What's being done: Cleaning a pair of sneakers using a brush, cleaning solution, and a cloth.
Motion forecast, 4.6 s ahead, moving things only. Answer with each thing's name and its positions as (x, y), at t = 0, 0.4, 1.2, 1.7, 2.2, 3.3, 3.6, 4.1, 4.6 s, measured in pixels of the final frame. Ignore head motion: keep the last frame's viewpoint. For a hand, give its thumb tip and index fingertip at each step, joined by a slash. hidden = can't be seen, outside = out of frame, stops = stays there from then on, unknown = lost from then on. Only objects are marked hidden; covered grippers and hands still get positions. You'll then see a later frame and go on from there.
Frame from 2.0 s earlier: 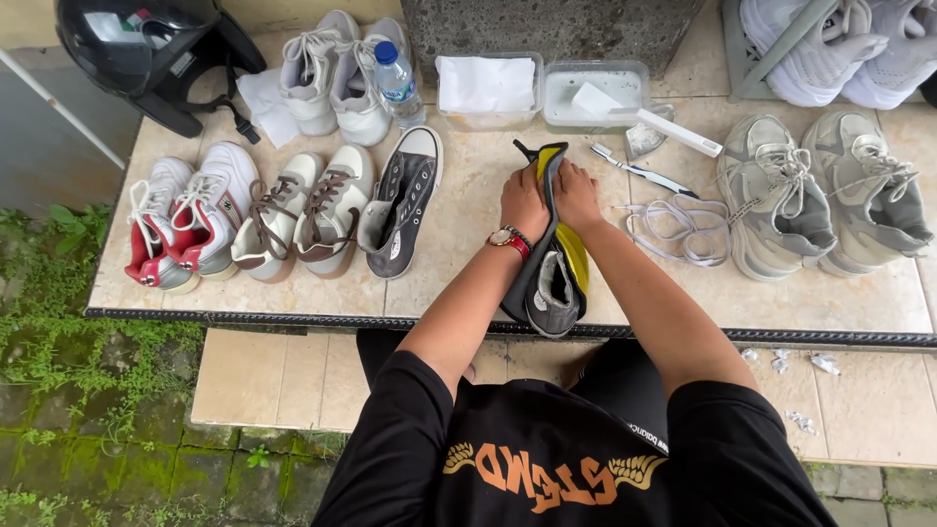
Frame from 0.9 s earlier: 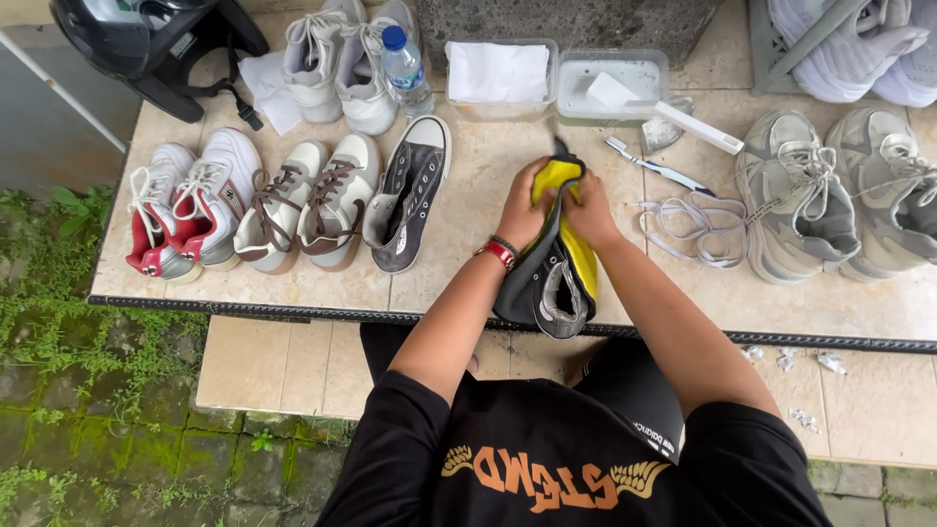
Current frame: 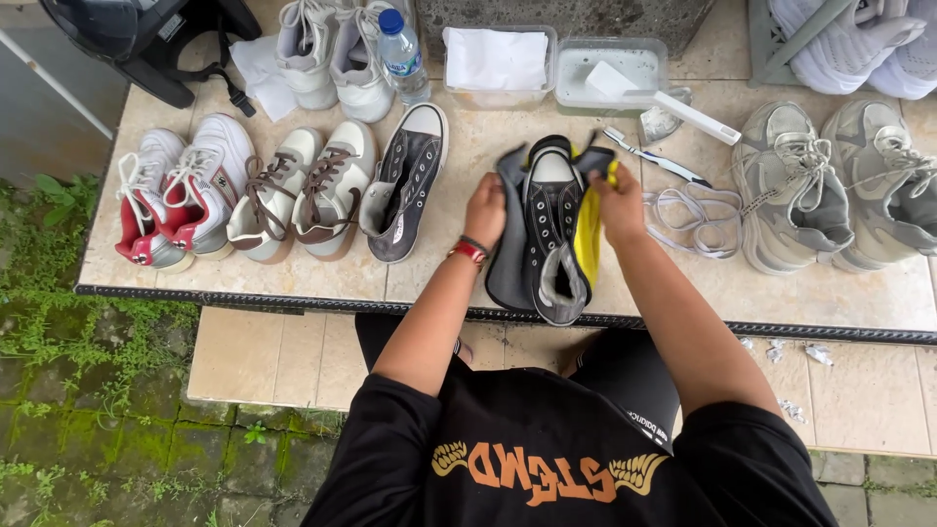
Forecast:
dark gray high-top canvas sneaker: (553, 231) (559, 252) (556, 247) (560, 240) (554, 238) (549, 237) (548, 234) (554, 232) (542, 239)
yellow and gray microfiber cloth: (574, 227) (554, 198) (553, 210) (557, 207) (587, 210) (575, 202) (576, 203) (580, 204) (574, 208)
left hand: (500, 181)/(506, 175) (539, 236)/(549, 208) (508, 268)/(523, 255) (578, 304)/(559, 256) (549, 272)/(549, 238) (533, 274)/(536, 238) (531, 269)/(532, 235) (533, 271)/(535, 239) (532, 215)/(545, 199)
right hand: (593, 173)/(598, 161) (562, 227)/(561, 205) (589, 277)/(597, 254) (576, 279)/(567, 279) (564, 276)/(554, 275) (581, 228)/(573, 230) (558, 263)/(557, 268) (570, 252)/(565, 247) (597, 206)/(598, 211)

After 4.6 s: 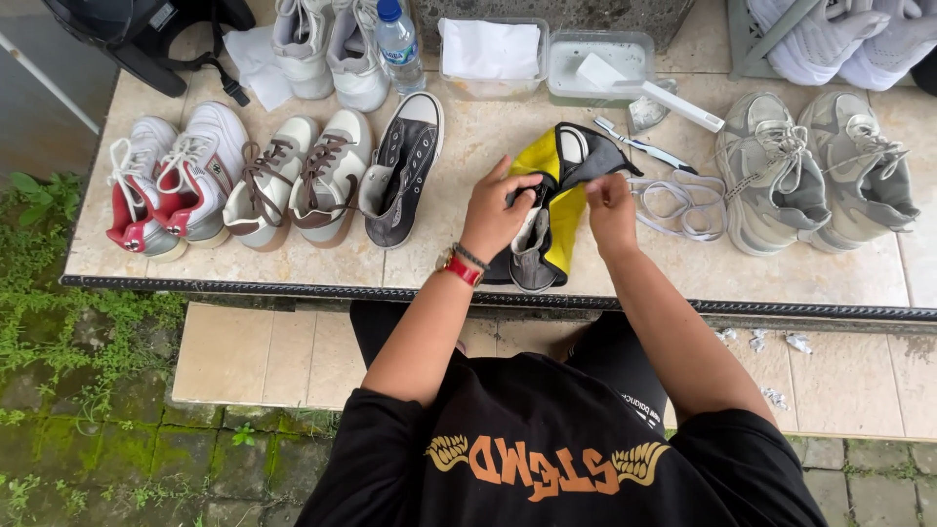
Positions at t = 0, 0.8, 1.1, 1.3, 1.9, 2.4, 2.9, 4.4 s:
dark gray high-top canvas sneaker: (542, 214) (548, 216) (548, 214) (560, 219) (566, 221) (563, 223) (561, 220) (547, 197)
yellow and gray microfiber cloth: (571, 187) (562, 175) (566, 175) (559, 175) (569, 176) (559, 178) (562, 179) (541, 208)
left hand: (532, 192)/(544, 176) (545, 223)/(524, 198) (565, 237)/(527, 196) (542, 212)/(532, 188) (545, 211)/(550, 208) (547, 214)/(551, 210) (561, 218)/(552, 209) (559, 186)/(559, 182)
right hand: (593, 186)/(594, 192) (543, 221)/(541, 194) (555, 233)/(565, 220) (581, 227)/(589, 228) (583, 223)/(588, 226) (583, 220)/(585, 223) (579, 221)/(583, 226) (570, 201)/(577, 199)

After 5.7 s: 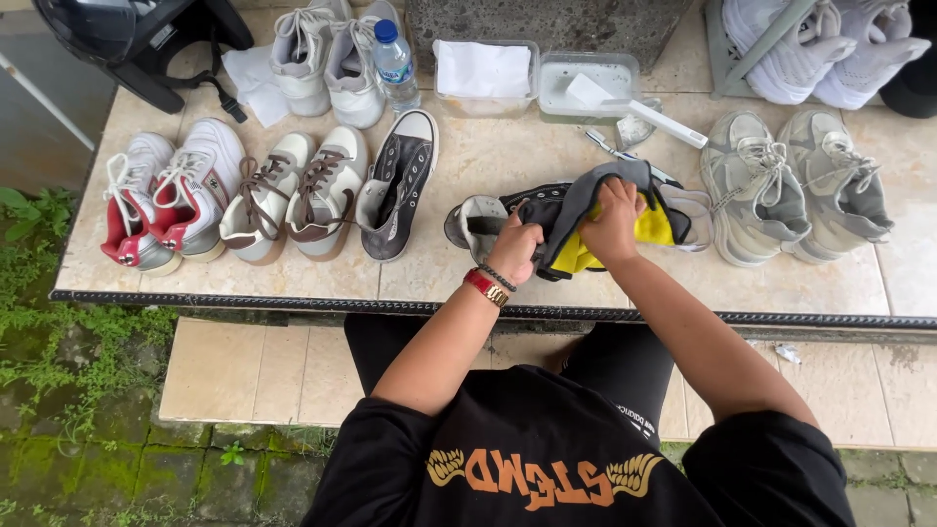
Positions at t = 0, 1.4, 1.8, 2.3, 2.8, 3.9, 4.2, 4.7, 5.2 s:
dark gray high-top canvas sneaker: (536, 214) (521, 217) (521, 215) (525, 217) (521, 215) (521, 213) (521, 207) (515, 211) (531, 207)
yellow and gray microfiber cloth: (612, 220) (585, 209) (593, 201) (594, 200) (591, 200) (594, 206) (596, 200) (590, 203) (624, 166)
left hand: (543, 244)/(546, 212) (533, 227)/(526, 203) (530, 222)/(522, 204) (532, 221)/(525, 201) (525, 213)/(516, 197) (503, 192)/(499, 187) (490, 188)/(484, 186) (484, 187)/(480, 183) (481, 193)/(476, 190)
right hand: (583, 213)/(591, 202) (545, 187)/(549, 176) (546, 201)/(548, 201) (549, 206)/(546, 203) (544, 199)/(549, 207) (560, 228)/(545, 214) (549, 223)/(549, 214) (541, 229)/(536, 214) (649, 167)/(636, 149)

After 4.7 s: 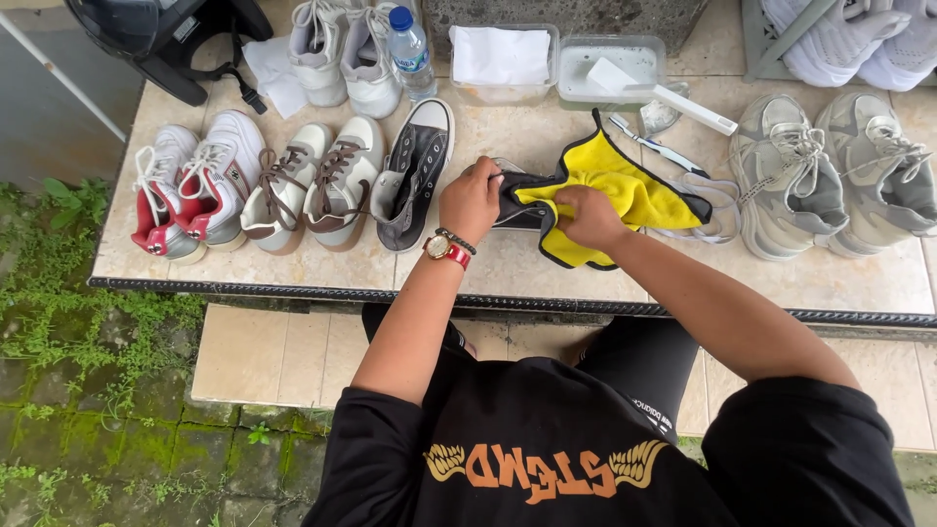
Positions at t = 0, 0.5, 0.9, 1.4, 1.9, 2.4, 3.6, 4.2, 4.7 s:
dark gray high-top canvas sneaker: (530, 202) (546, 199) (535, 203) (543, 201) (544, 204) (540, 203) (544, 204) (525, 215) (513, 215)
yellow and gray microfiber cloth: (609, 193) (644, 156) (610, 198) (612, 193) (624, 192) (632, 186) (641, 168) (568, 215) (576, 213)
left hand: (498, 178)/(494, 174) (495, 185)/(490, 181) (504, 190)/(500, 188) (499, 192)/(493, 192) (493, 203)/(487, 201) (497, 208)/(492, 208) (495, 194)/(485, 195) (499, 195)/(502, 191) (538, 216)/(537, 200)
right hand: (557, 221)/(552, 205) (670, 157)/(657, 138) (569, 194)/(579, 175) (627, 171)/(631, 156) (639, 176)/(647, 140) (564, 192)/(592, 163) (648, 151)/(660, 139) (520, 192)/(511, 189) (548, 158)/(531, 182)

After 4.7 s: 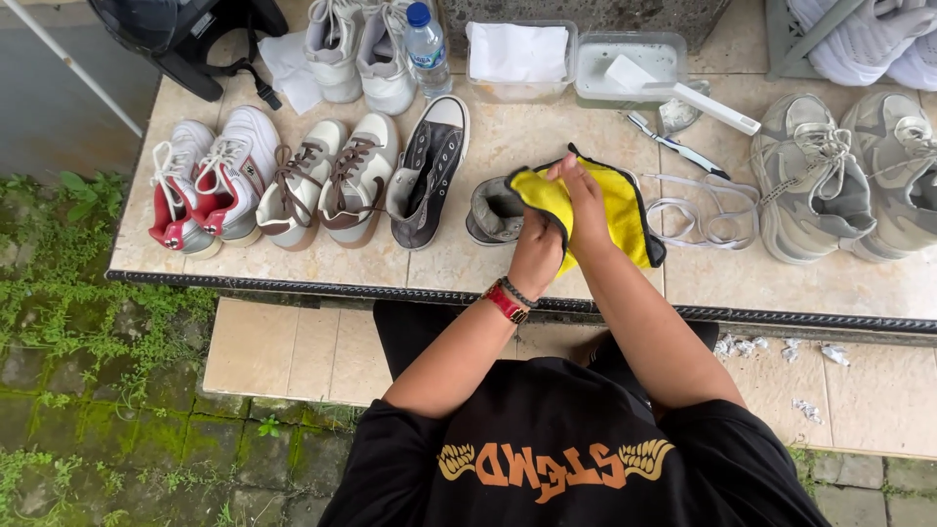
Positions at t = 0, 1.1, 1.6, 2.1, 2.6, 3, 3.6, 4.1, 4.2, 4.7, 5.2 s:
dark gray high-top canvas sneaker: (530, 212) (533, 211) (548, 206) (555, 193) (521, 219) (522, 223) (523, 226) (521, 223) (524, 221) (531, 209) (526, 202)
yellow and gray microfiber cloth: (594, 211) (601, 217) (604, 236) (580, 210) (574, 189) (574, 193) (573, 197) (595, 185) (614, 179) (646, 205) (584, 193)
left hand: (555, 213)/(554, 197) (555, 198)/(562, 207) (525, 179)/(528, 187) (543, 203)/(539, 179) (550, 156)/(530, 137) (562, 166)/(534, 159) (561, 163)/(552, 158) (514, 165)/(507, 152) (493, 165)/(484, 155) (515, 223)/(519, 223) (523, 225)/(536, 224)
right hand: (568, 155)/(549, 179) (580, 177)/(566, 181) (558, 223)/(590, 172) (611, 158)/(606, 164) (561, 137)/(543, 140) (570, 158)/(573, 140) (593, 149)/(583, 156) (658, 152)/(625, 140) (678, 168)/(647, 159) (690, 206)/(677, 192) (554, 217)/(548, 187)

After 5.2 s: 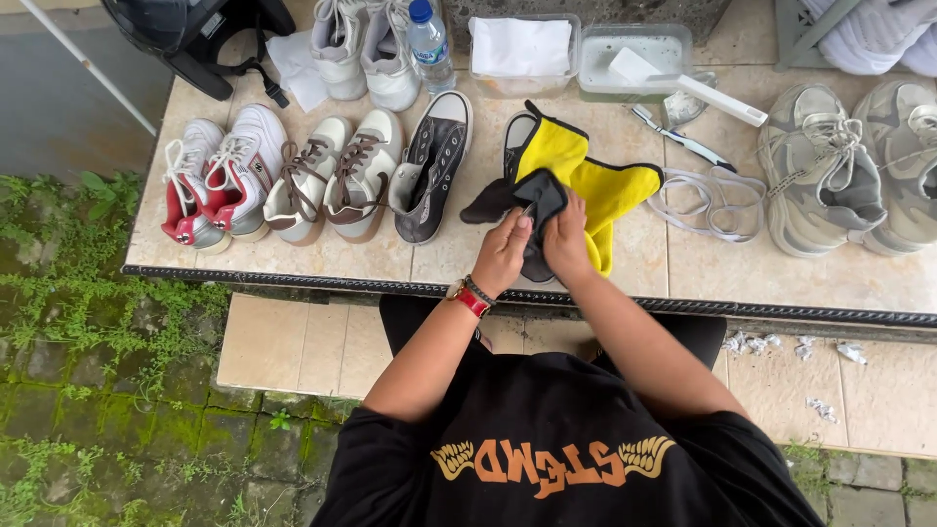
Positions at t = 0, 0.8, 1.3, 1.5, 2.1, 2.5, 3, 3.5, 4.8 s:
yellow and gray microfiber cloth: (586, 187) (595, 204) (585, 210) (597, 221) (603, 196) (600, 211) (577, 215) (606, 223) (610, 218)
left hand: (524, 220)/(537, 219) (514, 217)/(519, 211) (496, 218)/(493, 212) (492, 216)/(492, 212) (464, 224)/(484, 215) (473, 226)/(492, 218) (492, 217)/(514, 213) (546, 248)/(530, 249) (494, 205)/(513, 219)
right hand: (556, 212)/(550, 182) (579, 221)/(585, 201) (523, 243)/(536, 225) (579, 204)/(592, 196) (618, 171)/(622, 171) (594, 173)/(599, 169) (530, 254)/(532, 236) (615, 229)/(618, 224) (604, 227)/(607, 224)

